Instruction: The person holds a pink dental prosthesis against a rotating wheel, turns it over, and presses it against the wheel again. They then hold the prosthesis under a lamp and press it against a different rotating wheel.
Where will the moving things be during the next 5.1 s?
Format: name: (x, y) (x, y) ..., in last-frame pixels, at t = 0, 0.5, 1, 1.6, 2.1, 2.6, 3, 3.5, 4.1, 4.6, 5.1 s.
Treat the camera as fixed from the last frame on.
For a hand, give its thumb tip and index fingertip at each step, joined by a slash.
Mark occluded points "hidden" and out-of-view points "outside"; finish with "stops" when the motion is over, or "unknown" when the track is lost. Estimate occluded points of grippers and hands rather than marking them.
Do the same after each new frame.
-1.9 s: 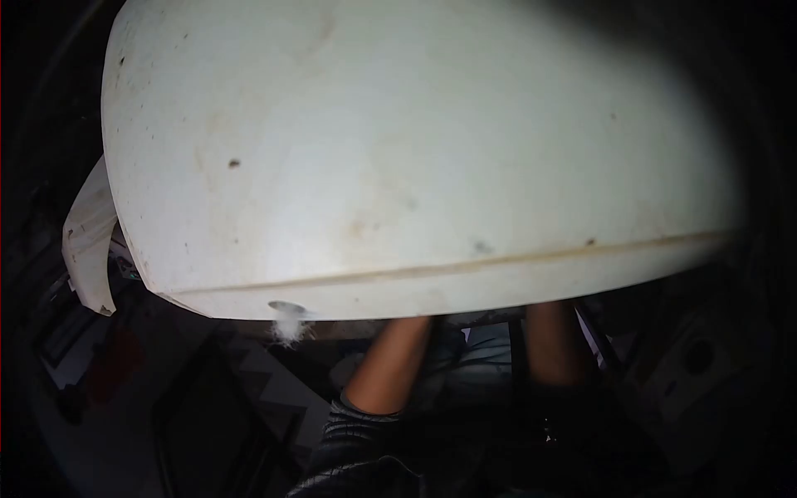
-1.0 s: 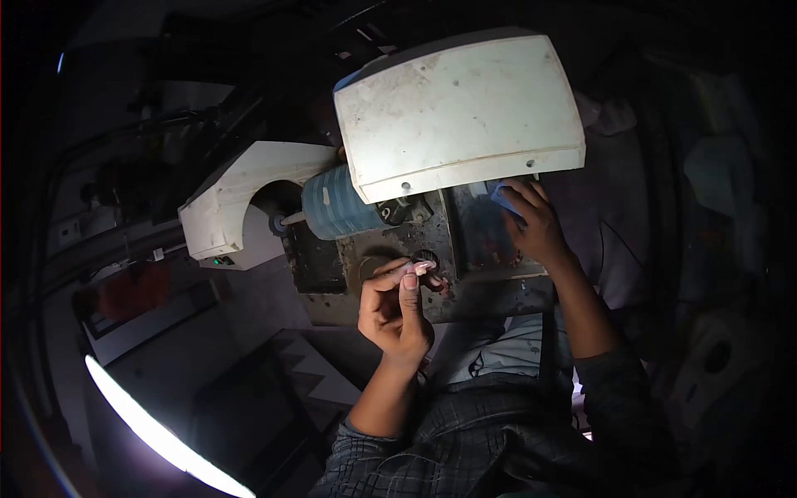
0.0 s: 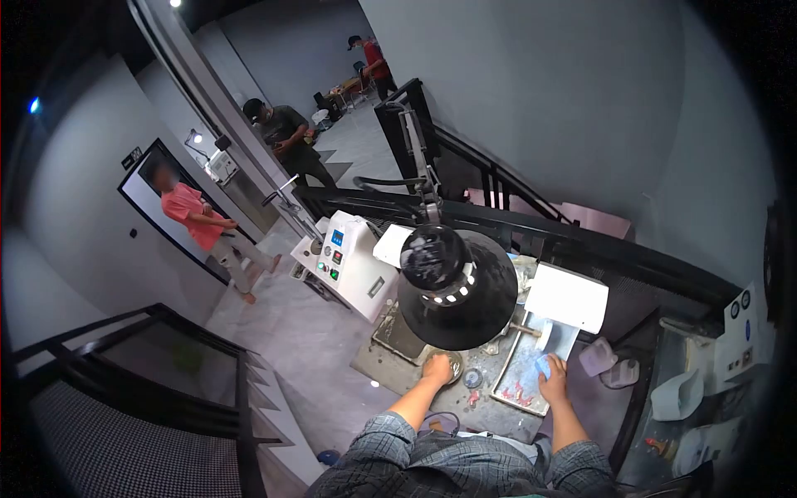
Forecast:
left hand: (445, 363)/(445, 356) (454, 363)/(452, 358) (454, 365)/(454, 361) (453, 369)/(454, 362) (450, 366)/(451, 361) (453, 365)/(453, 360) (454, 362)/(454, 358) (452, 354)/(456, 357) (509, 351)/(511, 350) (526, 350)/(526, 351) (531, 354)/(533, 351)

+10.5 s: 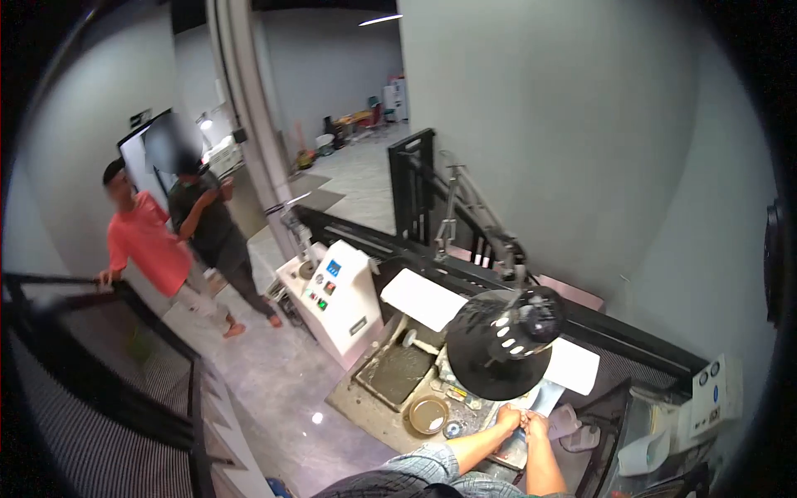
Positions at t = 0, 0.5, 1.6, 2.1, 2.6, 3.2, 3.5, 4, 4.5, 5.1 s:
pink dental prosthesis: (523, 416) (521, 416) (523, 413) (522, 413) (521, 412) (524, 386) (520, 392) (513, 402) (518, 412) (517, 409)
left hand: (520, 410)/(522, 408) (521, 413)/(521, 410) (521, 408)/(522, 406) (521, 408)/(521, 407) (518, 408)/(520, 406) (507, 391)/(511, 387) (501, 394)/(512, 384) (510, 394)/(511, 394) (516, 408)/(518, 407) (516, 405)/(518, 402)
right hand: (527, 408)/(523, 408) (529, 409)/(526, 412) (528, 409)/(526, 409) (528, 409)/(525, 409) (526, 409)/(524, 410) (524, 390)/(519, 387) (522, 392)/(518, 390) (522, 400)/(520, 397) (525, 411)/(524, 410) (523, 407)/(521, 408)

